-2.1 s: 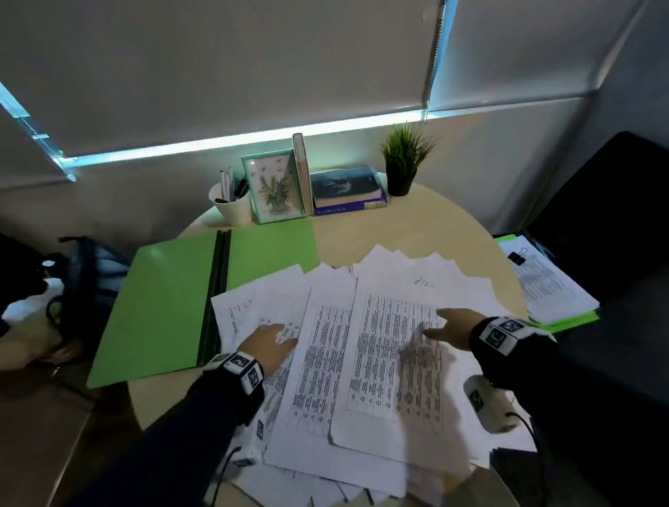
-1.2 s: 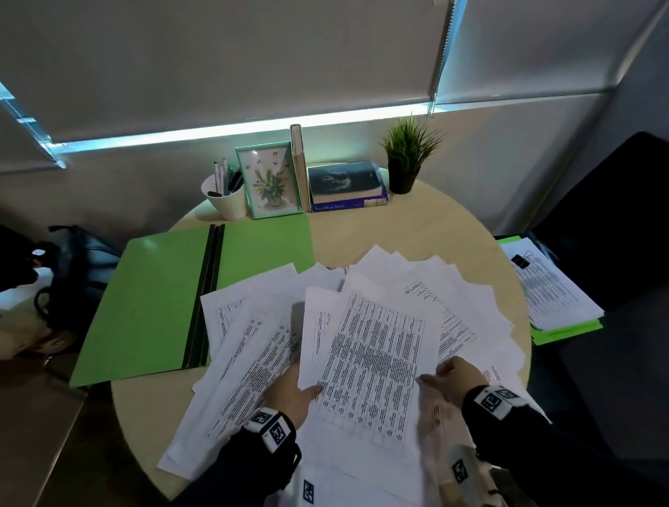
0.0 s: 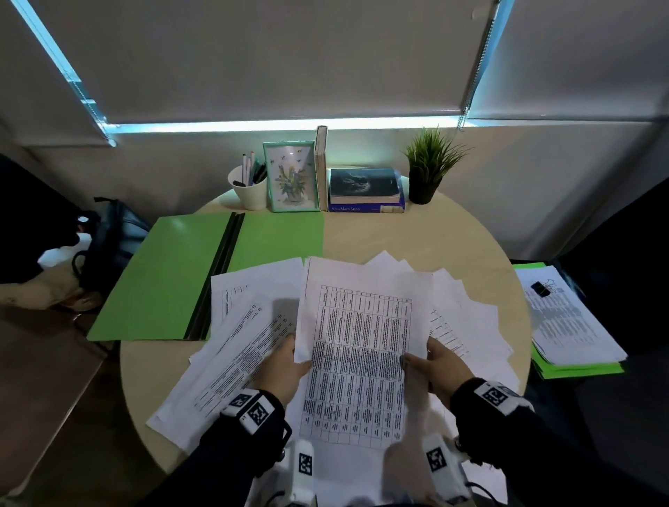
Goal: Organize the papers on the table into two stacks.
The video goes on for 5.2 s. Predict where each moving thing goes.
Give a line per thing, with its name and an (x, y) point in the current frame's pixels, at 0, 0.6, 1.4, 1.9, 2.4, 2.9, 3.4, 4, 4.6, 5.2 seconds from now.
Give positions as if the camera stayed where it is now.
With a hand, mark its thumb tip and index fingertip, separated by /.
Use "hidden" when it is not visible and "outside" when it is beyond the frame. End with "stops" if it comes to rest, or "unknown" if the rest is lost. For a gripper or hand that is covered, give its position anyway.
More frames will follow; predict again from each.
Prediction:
stack of printed papers: (360, 371) (362, 373) (378, 378) (381, 378) (379, 377) (391, 363) (322, 343) (354, 366) (387, 389) (409, 382)
printed table sheets: (235, 368) (235, 368) (257, 369) (251, 372) (228, 338) (272, 306) hidden hidden hidden hidden
printed table sheets: hidden hidden hidden hidden hidden hidden hidden (256, 365) (266, 375) (292, 365)
left hand: (311, 359)/(308, 336) (308, 352)/(312, 349) (245, 344)/(234, 349) (229, 353)/(220, 331) (205, 307)/(206, 305) (248, 277)/(251, 272) (273, 307)/(272, 298) (263, 333)/(259, 325) (239, 342)/(240, 339) (259, 349)/(257, 349)
right hand: (401, 357)/(401, 347) (411, 362)/(413, 359) (424, 367)/(437, 371) (424, 369)/(438, 372) (422, 369)/(434, 372) (405, 350)/(414, 353) (386, 348)/(375, 341) (395, 360)/(401, 362) (430, 382)/(444, 389) (434, 385)/(455, 384)

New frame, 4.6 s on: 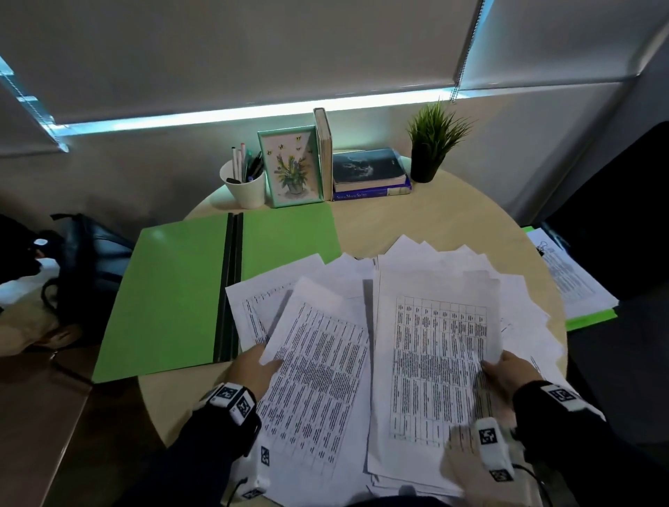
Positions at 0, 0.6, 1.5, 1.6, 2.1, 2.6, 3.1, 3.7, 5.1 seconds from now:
stack of printed papers: (437, 374) (454, 363) (470, 363) (470, 364) (468, 361) (467, 356) (466, 366) (463, 365) (453, 343)
printed table sheets: (316, 385) (341, 369) (381, 381) (380, 382) (367, 379) (348, 353) (371, 345) (349, 329) hidden
left hand: (280, 355)/(278, 351) (305, 359)/(299, 359) (383, 351)/(369, 335) (384, 356)/(370, 341) (337, 359)/(335, 356) (312, 331)/(294, 328) (352, 324)/(339, 314) (311, 310)/(302, 317) (407, 331)/(393, 308)
right hand: (483, 361)/(494, 364) (482, 362)/(499, 357) (507, 356)/(509, 350) (506, 356)/(508, 349) (512, 359)/(505, 355) (521, 355)/(525, 353) (511, 358)/(512, 359) (511, 344)/(520, 351) (499, 323)/(494, 316)

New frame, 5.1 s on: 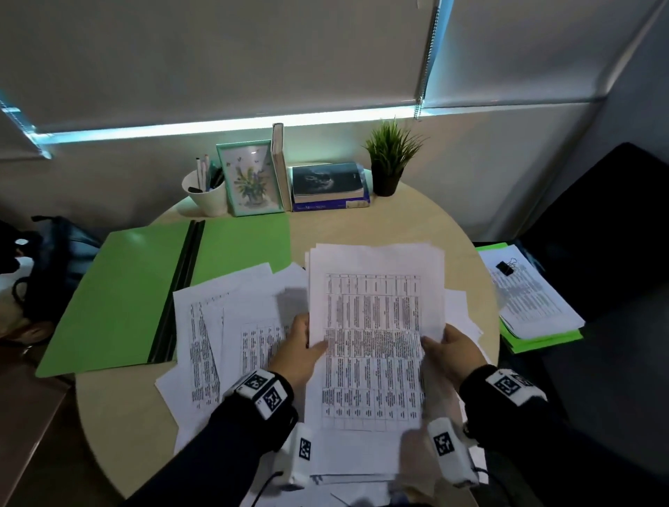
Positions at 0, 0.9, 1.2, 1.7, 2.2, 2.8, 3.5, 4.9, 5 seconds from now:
stack of printed papers: (373, 355) (405, 366) (406, 360) (383, 371) (383, 377) (383, 376) (382, 379) (350, 354) (348, 356)
printed table sheets: hidden (332, 365) (307, 356) (276, 391) (281, 391) (265, 377) (267, 383) hidden hidden
left hand: (325, 341)/(317, 318) (327, 353)/(323, 349) (265, 370)/(268, 356) (230, 414)/(217, 408) (237, 396)/(238, 378) (215, 359)/(210, 356) (228, 372)/(215, 369) (301, 340)/(291, 323) (301, 344)/(291, 323)
right hand: (421, 337)/(421, 330) (453, 358)/(456, 362) (450, 358)/(458, 364) (432, 357)/(447, 363) (432, 365)/(439, 372) (432, 363)/(443, 372) (431, 364)/(441, 373) (421, 308)/(410, 334) (398, 312)/(399, 329)

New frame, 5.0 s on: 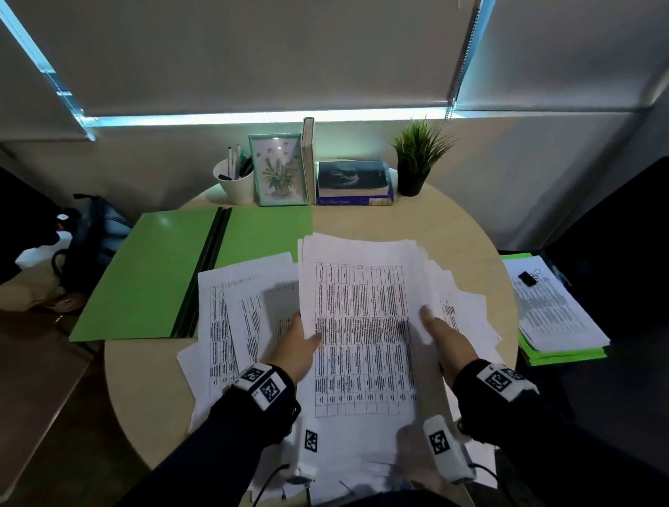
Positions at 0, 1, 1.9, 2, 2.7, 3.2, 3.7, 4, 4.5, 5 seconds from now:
stack of printed papers: (364, 347) (410, 360) (407, 360) (405, 360) (405, 355) (435, 340) (358, 352) (355, 367) (373, 369) (371, 369)
printed table sheets: (261, 319) (294, 354) (268, 328) (261, 322) (323, 230) (365, 337) hidden hidden hidden hidden
printed table sheets: (217, 329) (217, 329) (217, 329) (217, 329) (217, 329) (217, 329) (217, 329) (217, 329) (244, 326) (231, 318)
left hand: (319, 330)/(309, 309) (264, 344)/(249, 353) (224, 313)/(199, 303) (218, 303)/(201, 298) (258, 207)/(251, 201) (303, 295)/(302, 297) (308, 320)/(295, 304) (279, 350)/(283, 348) (228, 341)/(216, 353) (204, 338)/(197, 328)
right hand: (417, 307)/(416, 326) (460, 365)/(467, 358) (457, 363)/(465, 359) (457, 363)/(463, 360) (455, 356)/(462, 352) (428, 347)/(420, 333) (401, 341)/(404, 340) (406, 353)/(408, 345) (417, 362)/(423, 361) (419, 363)/(422, 361)

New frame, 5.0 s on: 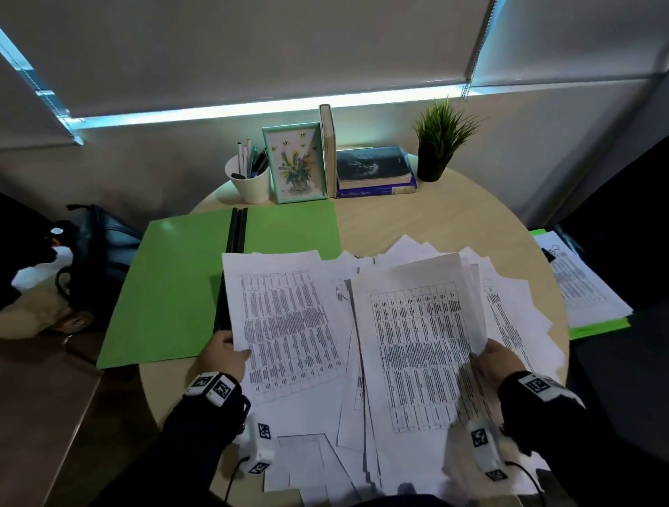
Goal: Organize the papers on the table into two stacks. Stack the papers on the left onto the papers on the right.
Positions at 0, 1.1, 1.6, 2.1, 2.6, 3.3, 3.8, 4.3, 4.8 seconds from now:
stack of printed papers: (423, 366) (426, 364) (467, 337) (394, 304) (402, 272) (396, 275) (403, 279) (412, 273) (461, 339)
printed table sheets: (287, 332) (312, 233) (389, 319) hidden hidden hidden hidden hidden hidden
left hand: (248, 352)/(238, 342) (278, 247)/(277, 228) (341, 301)/(339, 302) (338, 295)/(331, 282) (346, 276)/(327, 257) (325, 279)/(323, 263) (335, 293)/(332, 270) (349, 270)/(345, 262) (369, 327)/(375, 328)
right hand: (476, 357)/(475, 353) (474, 357)/(479, 356) (452, 340)/(454, 337) (458, 286)/(448, 292) (455, 272)/(473, 254) (471, 238)/(531, 182) (463, 272)/(484, 251) (464, 289)/(475, 267) (522, 349)/(519, 338)

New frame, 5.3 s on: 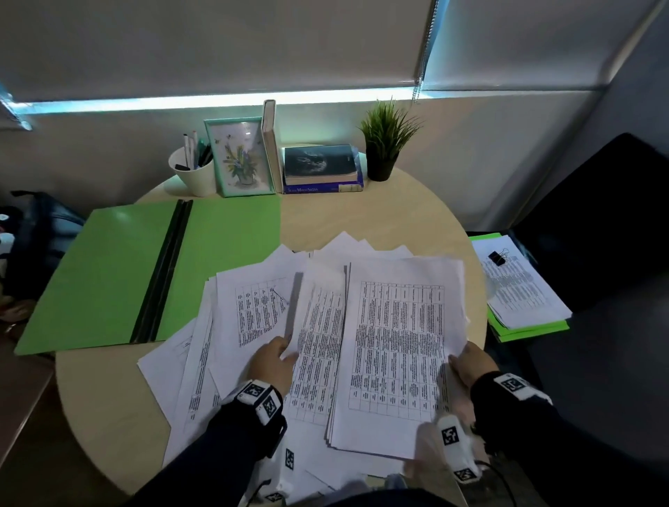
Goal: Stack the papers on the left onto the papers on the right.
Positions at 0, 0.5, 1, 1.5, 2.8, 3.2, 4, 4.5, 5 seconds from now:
stack of printed papers: (399, 351) (401, 349) (397, 352) (395, 353) (365, 320) (395, 339) (404, 336) stops
printed table sheets: (317, 355) (310, 352) (298, 347) (231, 308) hidden hidden hidden hidden hidden
printed table sheets: hidden hidden hidden (321, 335) hidden (321, 339) (301, 334) (302, 331) (273, 329)
left hand: (295, 351)/(290, 346) (286, 348)/(276, 345) (262, 330)/(255, 324) (178, 299)/(175, 301) (307, 317)/(301, 293) (311, 340)/(304, 328) (264, 347)/(253, 340) (263, 327)/(254, 337) (229, 320)/(213, 324)
right hand: (455, 353)/(464, 355) (455, 356)/(463, 353) (455, 356)/(462, 354) (451, 356)/(454, 353) (433, 301)/(416, 315) (453, 344)/(453, 340) (461, 345)/(468, 347) stops

